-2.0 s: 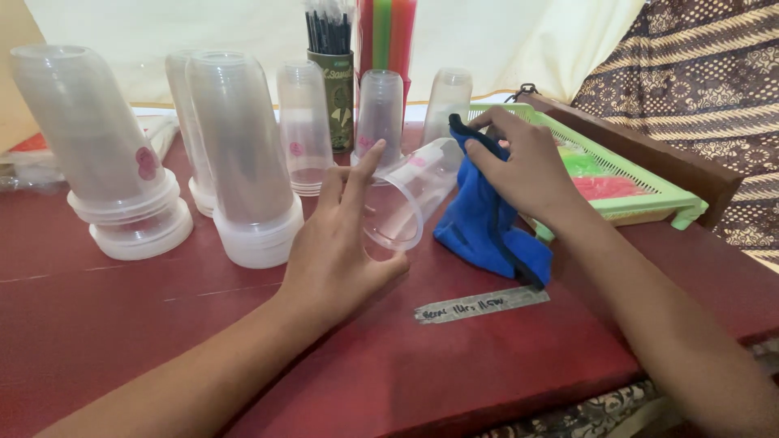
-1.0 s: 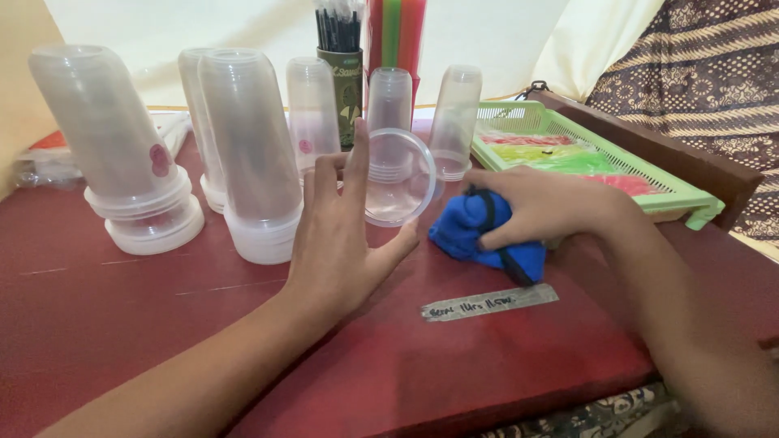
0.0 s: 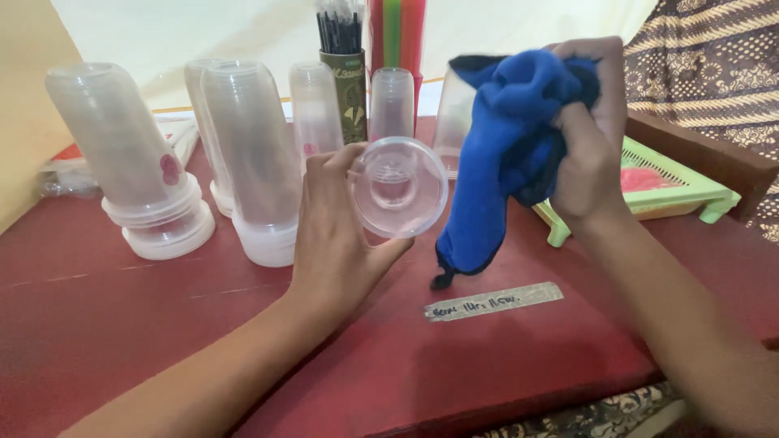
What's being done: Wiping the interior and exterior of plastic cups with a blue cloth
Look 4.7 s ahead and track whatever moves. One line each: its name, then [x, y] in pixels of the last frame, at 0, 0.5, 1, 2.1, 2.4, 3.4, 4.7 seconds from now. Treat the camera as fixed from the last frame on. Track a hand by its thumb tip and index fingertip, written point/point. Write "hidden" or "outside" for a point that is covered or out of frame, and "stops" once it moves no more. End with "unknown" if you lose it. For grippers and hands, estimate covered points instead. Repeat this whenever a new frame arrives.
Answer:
blue cloth with black trim: [511, 140] [503, 187] [451, 232] [456, 235] [447, 234] [439, 221] [431, 240]
clear plastic cup with pink sticker: [398, 187] [401, 199] [393, 208] [412, 206] [415, 208] [441, 209] [458, 225]
left hand: [405, 232]/[367, 149] [413, 237]/[377, 154] [410, 251]/[404, 152] [417, 244]/[406, 177] [427, 250]/[395, 175] [434, 265]/[428, 174] [426, 271]/[425, 196]
right hand: [548, 107]/[557, 68] [540, 115]/[541, 80] [430, 206]/[409, 175] [446, 212]/[443, 183] [460, 218]/[419, 197] [454, 194]/[437, 191] [428, 217]/[446, 200]

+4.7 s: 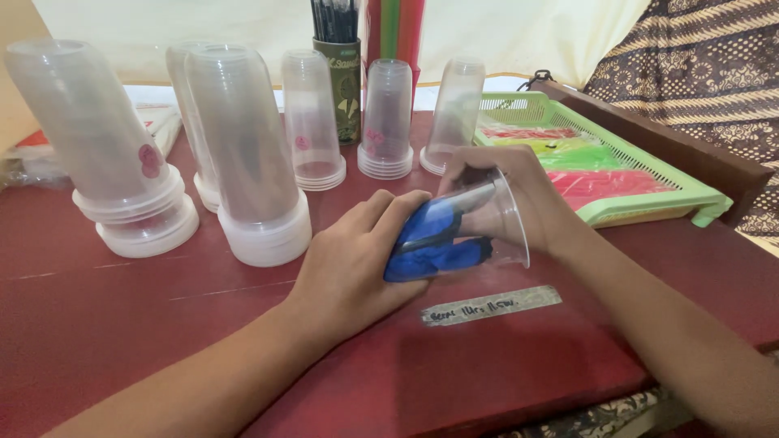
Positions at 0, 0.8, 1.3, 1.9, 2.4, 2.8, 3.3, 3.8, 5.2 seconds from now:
blue cloth with black trim: [432, 243] [439, 251] [413, 209] [423, 226] [409, 212] [411, 238] [428, 222] [415, 246] [430, 225]
clear plastic cup with pink sticker: [460, 229] [462, 233] [435, 192] [460, 209] [440, 193] [445, 216] [462, 204] [447, 221] [461, 201]
left hand: [426, 275]/[427, 199] [439, 297]/[419, 234] [407, 254]/[398, 191] [392, 245]/[410, 182] [417, 244]/[396, 160] [429, 273]/[407, 207] [412, 238]/[421, 186] [436, 283]/[417, 221] [391, 244]/[395, 192]
right hand: [429, 220]/[447, 203] [451, 225]/[441, 172] [476, 164]/[492, 146] [434, 231]/[443, 211] [450, 210]/[440, 175] [463, 246]/[431, 203] [437, 214]/[429, 196] [468, 259]/[433, 210] [447, 217]/[437, 186]

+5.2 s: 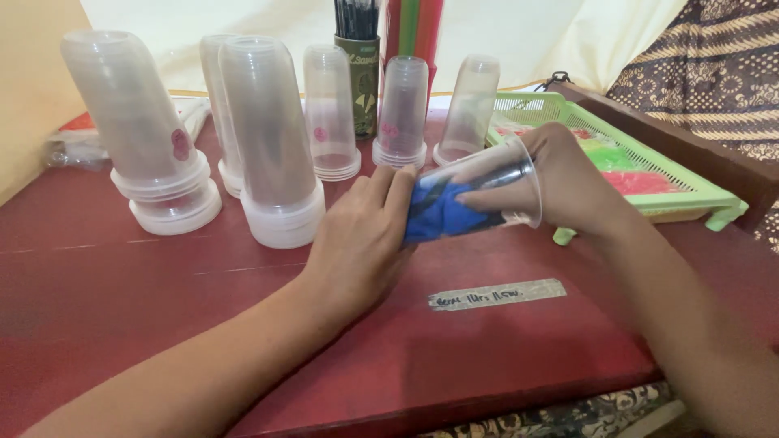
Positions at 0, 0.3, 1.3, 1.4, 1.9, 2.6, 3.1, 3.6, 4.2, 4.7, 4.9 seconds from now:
blue cloth with black trim: [443, 209] [497, 133] [477, 271] [475, 272] [475, 247] [479, 259] [454, 312] stops
clear plastic cup with pink sticker: [475, 192] [437, 152] [407, 140] [405, 142] [409, 149] [405, 129] [438, 143] [404, 90] [356, 142] stops
left hand: [405, 232]/[411, 181] [410, 212]/[382, 144] [404, 193]/[374, 145] [405, 191]/[373, 146] [414, 198]/[375, 150] [393, 203]/[373, 143] [441, 211]/[360, 95] [456, 296]/[445, 245] [453, 292]/[447, 242] stops
right hand: [461, 207]/[452, 176] [567, 94]/[570, 88] [477, 169]/[443, 179] [471, 202]/[435, 179] [472, 156]/[465, 150] [450, 193]/[443, 149] [465, 165]/[459, 103] [391, 126]/[420, 78] [345, 179]/[365, 130] [353, 180]/[369, 131] [351, 180]/[369, 133]

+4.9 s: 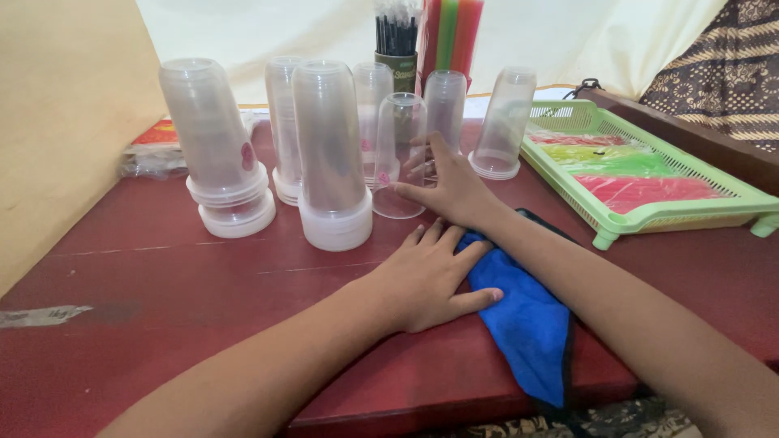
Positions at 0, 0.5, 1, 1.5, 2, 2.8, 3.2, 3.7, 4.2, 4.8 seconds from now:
blue cloth with black trim: [523, 311] [523, 311] [511, 290] [534, 299] [534, 296] [507, 271] stops
clear plastic cup with pink sticker: [400, 155] [416, 139] [532, 160] [525, 152] [527, 153] [565, 39] [499, 118] [500, 119] stops
short stack of clear cups: [505, 123] [505, 123] [505, 123] [505, 123] [505, 123] [505, 123] [505, 123] [498, 124] [507, 125] [502, 106]
left hand: [499, 291]/[488, 247] [501, 293]/[491, 247] [487, 284]/[461, 265] [496, 296]/[474, 278] [497, 294]/[473, 275] [490, 280]/[470, 249] [489, 281]/[471, 251] [488, 281]/[471, 250] [488, 282]/[472, 251] [486, 273]/[464, 226]
right hand: [396, 188]/[412, 143] [413, 171]/[433, 130] [527, 192]/[531, 155] [526, 185]/[530, 154] [523, 188]/[525, 157] [533, 69]/[598, 27] [497, 156]/[534, 65] [496, 125]/[530, 75] [505, 128]/[530, 74] [512, 116]/[528, 57]

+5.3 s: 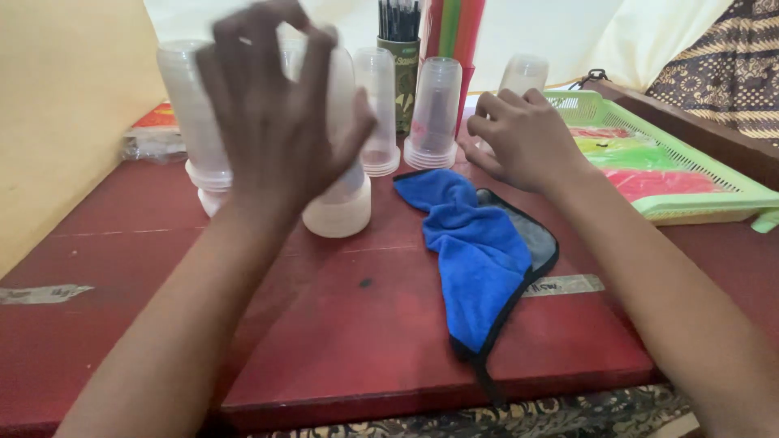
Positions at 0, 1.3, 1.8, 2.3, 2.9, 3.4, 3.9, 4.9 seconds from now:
clear plastic cup with pink sticker: [201, 103] hidden [143, 24] [135, 12] [397, 86] [398, 97] [466, 151] [472, 183]
tall stack of wide clear cups: [201, 131] hidden [213, 122] [230, 131] stops
right hand: [463, 140]/[481, 135] [469, 127]/[479, 116] [474, 125]/[484, 115] [470, 125]/[482, 116] [501, 140]/[446, 59] [484, 175]/[446, 88] [507, 123]/[477, 136] [510, 115]/[496, 172]

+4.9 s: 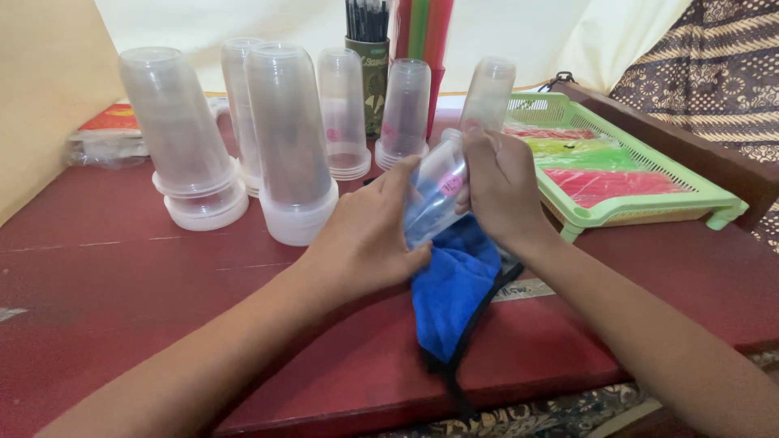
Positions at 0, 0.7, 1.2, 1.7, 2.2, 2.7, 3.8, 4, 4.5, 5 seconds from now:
clear plastic cup with pink sticker: [436, 190] [437, 160] [452, 200] [464, 186] [465, 176] [420, 184] [427, 202] [425, 202] [415, 190] [413, 173]
left hand: [424, 247]/[421, 159] [420, 202]/[411, 174] [422, 232]/[419, 200] [435, 249]/[445, 161] [407, 188]/[420, 150] [410, 231]/[400, 140] [421, 253]/[416, 195] [423, 259]/[406, 199] [434, 244]/[424, 199] [425, 206]/[399, 170]
right hand: [471, 121]/[460, 179] [466, 116]/[468, 151] [471, 232]/[435, 189] [467, 209]/[439, 192] [466, 202]/[428, 177] [455, 164]/[433, 177] [461, 164]/[458, 219] [451, 153]/[440, 222] [462, 153]/[443, 191] [459, 146]/[440, 177]

